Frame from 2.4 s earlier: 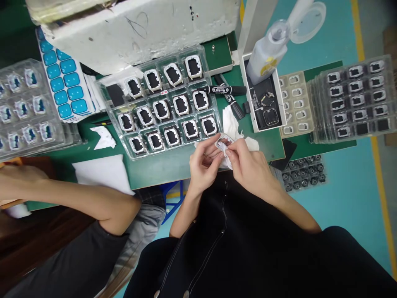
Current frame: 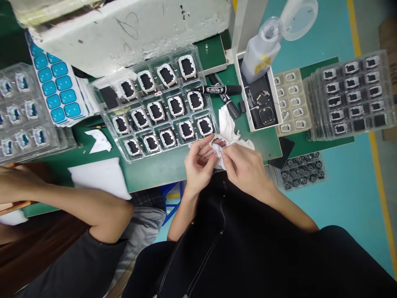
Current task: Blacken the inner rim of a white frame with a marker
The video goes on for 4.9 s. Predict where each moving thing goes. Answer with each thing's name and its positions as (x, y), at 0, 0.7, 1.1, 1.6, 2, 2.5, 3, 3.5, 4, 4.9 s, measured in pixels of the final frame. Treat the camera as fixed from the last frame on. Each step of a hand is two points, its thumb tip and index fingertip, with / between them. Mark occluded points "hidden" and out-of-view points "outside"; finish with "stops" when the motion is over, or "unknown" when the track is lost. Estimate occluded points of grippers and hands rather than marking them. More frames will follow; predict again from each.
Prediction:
white plastic frame: (218, 144) (218, 136) (215, 140) (215, 140) (216, 140) (216, 140) (216, 140) (215, 139) (215, 139) (207, 135)
white wiping cloth: (232, 135) (248, 133) (254, 112) (258, 109) (258, 107) (260, 104) (262, 103) (260, 103) (262, 101) (232, 133)
left hand: (221, 156)/(213, 139) (221, 148)/(210, 131) (216, 150)/(208, 134) (216, 150)/(210, 134) (216, 151)/(210, 134) (216, 151)/(211, 133) (215, 150)/(211, 133) (215, 149)/(211, 134) (215, 149)/(211, 132) (211, 147)/(202, 127)
right hand: (227, 154)/(224, 158) (275, 103)/(270, 102) (290, 42)/(282, 47) (298, 32)/(290, 44) (299, 26)/(298, 47) (299, 28)/(295, 52) (303, 23)/(300, 39) (298, 24)/(295, 43) (299, 22)/(295, 41) (248, 138)/(246, 124)

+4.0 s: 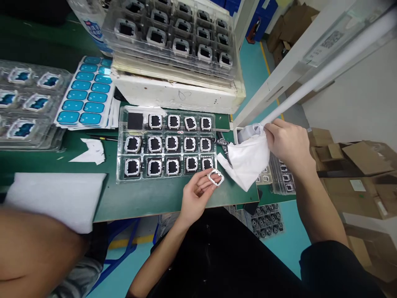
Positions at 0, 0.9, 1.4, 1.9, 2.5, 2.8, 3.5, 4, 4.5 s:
white plastic frame: (216, 177) (215, 173) (223, 170) (225, 172) (221, 178) (221, 180) (219, 179) stops
white wiping cloth: (247, 158) (233, 175) (235, 172) (234, 169) (238, 175) stops
left hand: (216, 185)/(213, 171) (219, 182)/(211, 166) (232, 180)/(219, 162) (234, 185)/(221, 165) (224, 186)/(216, 172) (222, 187)/(216, 174) (221, 186)/(212, 174) stops
right hand: (268, 130)/(266, 135) (243, 181)/(244, 172) (235, 182)/(233, 178) (234, 178)/(236, 175) (228, 191)/(226, 193) (227, 191)/(226, 192) (229, 191)/(223, 189) (227, 191)/(220, 188) (226, 190)/(218, 187)

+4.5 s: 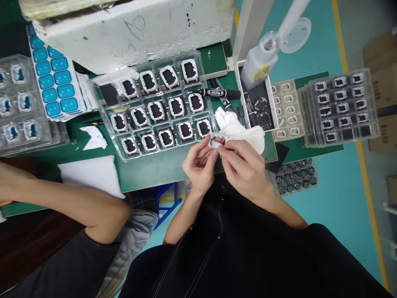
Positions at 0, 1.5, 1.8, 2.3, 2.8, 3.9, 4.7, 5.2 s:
left hand: (219, 150)/(208, 138) (218, 152)/(208, 139) (218, 151)/(207, 140) (217, 151)/(207, 141) (217, 153)/(205, 141) (218, 151)/(207, 138) (217, 154)/(206, 143) (216, 155)/(204, 145)
right hand: (226, 155)/(215, 152) (227, 154)/(218, 152) (225, 155)/(217, 151) (224, 157)/(217, 154) (224, 157)/(217, 154) (229, 157)/(224, 149) (224, 157)/(216, 150) (225, 158)/(216, 151)

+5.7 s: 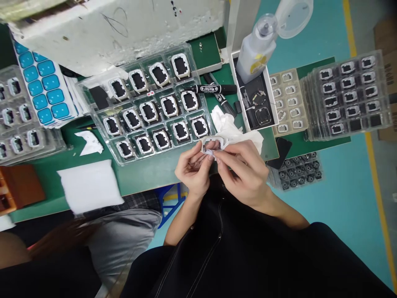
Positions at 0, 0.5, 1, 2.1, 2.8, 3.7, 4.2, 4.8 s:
white plastic frame: (213, 145) (210, 144) (209, 143) (196, 145) (194, 148) (194, 154) (203, 152) (207, 152)
white wiping cloth: (234, 132) (234, 131) (230, 136) (230, 149) (222, 155) stops
black marker pen: (215, 89) (215, 89) (215, 89) (215, 89) (217, 85) (261, 181) (242, 173) (245, 178)
left hand: (213, 155)/(200, 145) (212, 153)/(199, 141) (210, 152)/(198, 139) (194, 153)/(188, 137) (192, 157)/(187, 140) (204, 168)/(191, 143) (215, 162)/(200, 144) (221, 166)/(205, 145)
right hand: (223, 159)/(213, 155) (228, 157)/(218, 156) (249, 143)/(250, 138) (250, 120)/(260, 95) (229, 85)/(227, 71) (247, 170)/(248, 159) (219, 164)/(223, 159) (213, 166)/(217, 172)

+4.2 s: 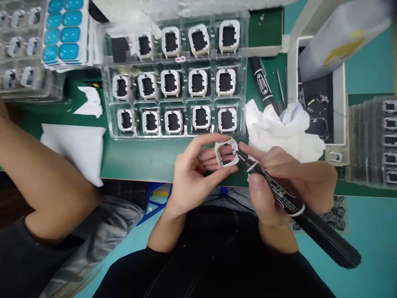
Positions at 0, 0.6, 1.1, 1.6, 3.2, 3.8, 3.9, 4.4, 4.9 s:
white plastic frame: (226, 153) (232, 155) (233, 156) (232, 156) (233, 159) (233, 159) (233, 159) (207, 142) (195, 131)
black marker pen: (295, 207) (281, 213) (280, 212) hidden (304, 203) (303, 205) (303, 204) (252, 199) (208, 171)
left hand: (240, 173)/(226, 142) (245, 181)/(233, 145) (242, 179)/(233, 145) (242, 179)/(232, 145) (246, 183)/(233, 145) (245, 184)/(235, 144) (245, 182)/(234, 145) (215, 154)/(207, 128) (204, 137)/(195, 123)
right hand: (250, 178)/(268, 173) (236, 178)/(241, 189) (239, 167)/(247, 185) unknown

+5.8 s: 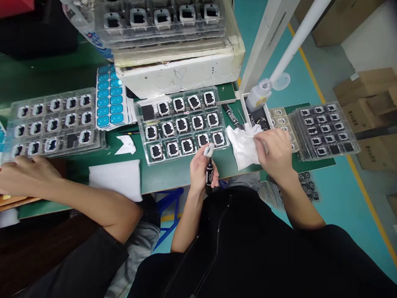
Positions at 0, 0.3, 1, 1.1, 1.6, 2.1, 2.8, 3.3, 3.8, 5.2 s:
white plastic frame: (209, 151) (203, 148) (202, 147) (206, 147) (206, 145) stops
white wiping cloth: (244, 146) (249, 145) (251, 144) (252, 144) (247, 145) (248, 142) (250, 145) (260, 133) (257, 124) (259, 124)
black marker pen: (209, 175) (201, 176) (194, 175) (204, 174) (214, 165) (216, 161) stops
left hand: (203, 153)/(212, 145) (195, 151)/(210, 142) (191, 148)/(207, 140) (207, 151)/(206, 139) (216, 153)/(203, 140) (217, 149)/(205, 136) stops
right hand: (256, 141)/(254, 140) (270, 137)/(265, 130) (275, 132)/(270, 127) (275, 132)/(270, 126) (259, 127)/(257, 125) (263, 120)/(261, 122) (269, 136)/(269, 135) (284, 104)/(284, 96) (277, 84)/(266, 84) (271, 92)/(276, 89)

